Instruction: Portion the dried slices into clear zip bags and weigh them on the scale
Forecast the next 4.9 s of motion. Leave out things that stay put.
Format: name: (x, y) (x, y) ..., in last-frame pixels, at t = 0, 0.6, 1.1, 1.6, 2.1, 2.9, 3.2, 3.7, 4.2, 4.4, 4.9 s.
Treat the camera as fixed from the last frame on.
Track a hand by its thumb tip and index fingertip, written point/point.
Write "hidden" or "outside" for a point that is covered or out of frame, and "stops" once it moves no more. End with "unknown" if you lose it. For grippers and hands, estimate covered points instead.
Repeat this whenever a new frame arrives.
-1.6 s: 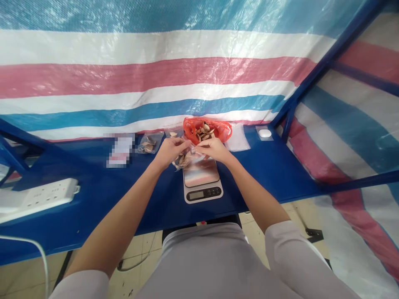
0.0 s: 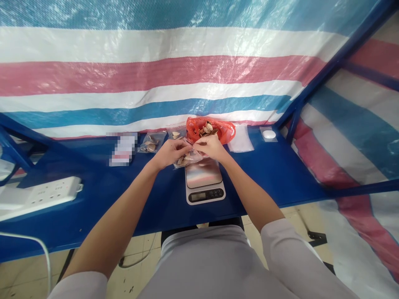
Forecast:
clear zip bag: (188, 158) (187, 157) (186, 157) (185, 156) (186, 157) (185, 159) (184, 158) (186, 156) (183, 154) stops
left hand: (193, 148)/(190, 154) (190, 146)/(187, 151) (191, 148)/(190, 153) (190, 145)/(188, 149) (190, 147)/(188, 150) (190, 150)/(188, 154) (186, 151)/(182, 154) (187, 147)/(185, 153) (177, 150)/(173, 153) (175, 151)/(172, 151) (178, 146)/(173, 149)
right hand: (194, 147)/(197, 153) (190, 145)/(192, 151) (188, 144)/(187, 148) (186, 149)/(187, 150) (190, 150)/(192, 155) (188, 151)/(189, 154) (192, 149)/(191, 153) (188, 150)/(188, 154) (196, 147)/(196, 151) (197, 147)/(198, 150) (192, 145)/(192, 148)

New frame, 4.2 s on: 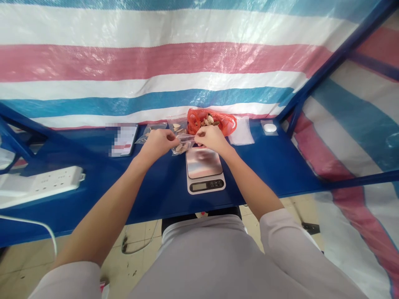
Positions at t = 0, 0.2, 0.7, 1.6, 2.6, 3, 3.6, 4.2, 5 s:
clear zip bag: (183, 145) (184, 142) (185, 143) (191, 134) (201, 112) (206, 111) (204, 111) (200, 110) (206, 110)
left hand: (177, 141)/(174, 143) (176, 142)/(173, 142) (179, 136)/(174, 140) (189, 147)/(184, 136) (197, 118)/(192, 110) (201, 111)/(196, 103) (202, 108)/(202, 98) (199, 103)/(195, 99) (207, 95)/(204, 101)
right hand: (196, 139)/(196, 142) (198, 138)/(198, 141) (193, 136)/(192, 139) (196, 122)/(195, 124) (214, 109)/(210, 114) (218, 108)/(216, 112) (215, 116)/(214, 118) (211, 117)/(209, 121) (217, 117)/(215, 119)

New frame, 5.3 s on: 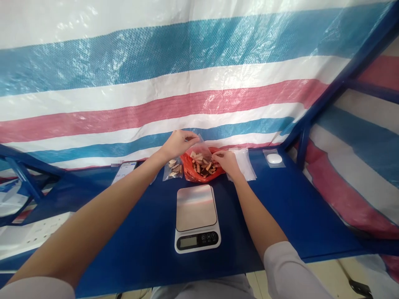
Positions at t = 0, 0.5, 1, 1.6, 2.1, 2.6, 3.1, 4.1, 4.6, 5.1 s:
clear zip bag: (199, 149) (199, 150) (205, 147) (204, 145) (200, 148) (198, 148) (194, 149) (191, 148) (190, 145) (198, 147)
left hand: (199, 138)/(199, 142) (193, 144)/(194, 144) (200, 140)/(201, 142) (198, 138)/(198, 139) (192, 141)/(192, 143) (189, 139)/(189, 141) (186, 138)/(184, 141) (184, 140)/(182, 143) (181, 140)/(180, 141) (184, 140)/(183, 145)
right hand: (213, 156)/(210, 158) (214, 155)/(211, 157) (220, 151)/(217, 151) (217, 152)/(214, 152) (215, 154)/(213, 156) (211, 154)/(209, 156) (206, 157)/(205, 160) (202, 155)/(203, 156) (205, 151)/(205, 153) (213, 153)/(214, 152)

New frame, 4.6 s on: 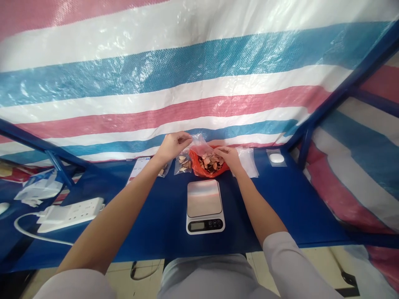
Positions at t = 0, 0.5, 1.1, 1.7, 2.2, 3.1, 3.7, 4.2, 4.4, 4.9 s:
clear zip bag: (201, 145) (208, 147) (209, 159) (209, 168) (215, 166) (249, 163) (245, 162) (247, 161) (245, 162) (243, 162)
left hand: (194, 141)/(192, 142) (197, 142)/(195, 145) (198, 159)/(198, 159) (196, 166)/(193, 164) (201, 169)/(201, 170) (239, 180)/(243, 175) (246, 180)/(248, 174) (248, 182)/(248, 173) (249, 182)/(248, 174) (245, 183)/(245, 174)
right hand: (214, 151)/(213, 152) (221, 153)/(222, 152) (222, 161)/(224, 159) (220, 163)/(221, 160) (228, 162)/(229, 159) (256, 150)/(258, 149) (245, 150)/(245, 150) (252, 152)/(248, 147) (245, 160)/(241, 156) (242, 162)/(238, 155)

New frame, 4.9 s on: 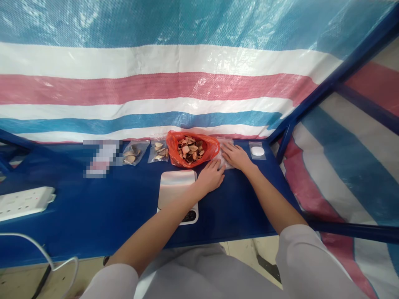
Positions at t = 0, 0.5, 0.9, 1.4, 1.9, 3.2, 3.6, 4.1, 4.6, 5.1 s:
clear zip bag of pale dried slices: (159, 151) (159, 151) (159, 151) (159, 151) (159, 151) (159, 151) (159, 151) (157, 149) (158, 155) (159, 164)
left hand: (223, 175)/(224, 166) (226, 175)/(227, 165) (209, 174)/(212, 166) (159, 177)/(162, 167) (158, 180)/(158, 167) (161, 163)/(164, 152) (164, 160)/(169, 152) (161, 156)/(167, 152) unknown
right hand: (223, 154)/(220, 147) (224, 153)/(221, 147) (224, 163)/(220, 156) (209, 176)/(207, 169) (208, 177)/(207, 168) (207, 176)/(206, 168) (207, 176)/(206, 168) (207, 176)/(206, 168) (206, 175)/(202, 168) (177, 158)/(175, 148)

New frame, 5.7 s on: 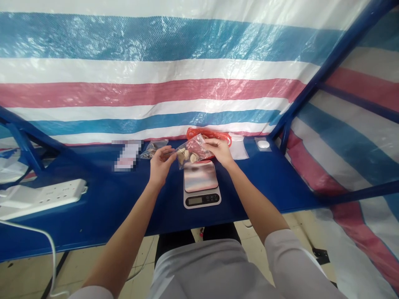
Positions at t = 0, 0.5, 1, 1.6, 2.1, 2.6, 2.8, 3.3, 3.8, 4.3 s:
left hand: (178, 154)/(172, 148) (193, 143)/(192, 147) (193, 134)/(190, 145) (193, 140)/(192, 146) (195, 144)/(193, 147) (194, 144)/(194, 148) (195, 145)/(194, 148) (194, 147)/(193, 150) (194, 147)/(193, 149) (184, 148)/(183, 150)
right hand: (201, 145)/(200, 142) (195, 146)/(193, 142) (193, 143)/(190, 140) (193, 143)/(192, 143) (195, 147)/(194, 150) (194, 147)/(193, 151) (195, 148)/(195, 152) (195, 147)/(197, 149) (194, 150)/(196, 154) (200, 147)/(198, 149)

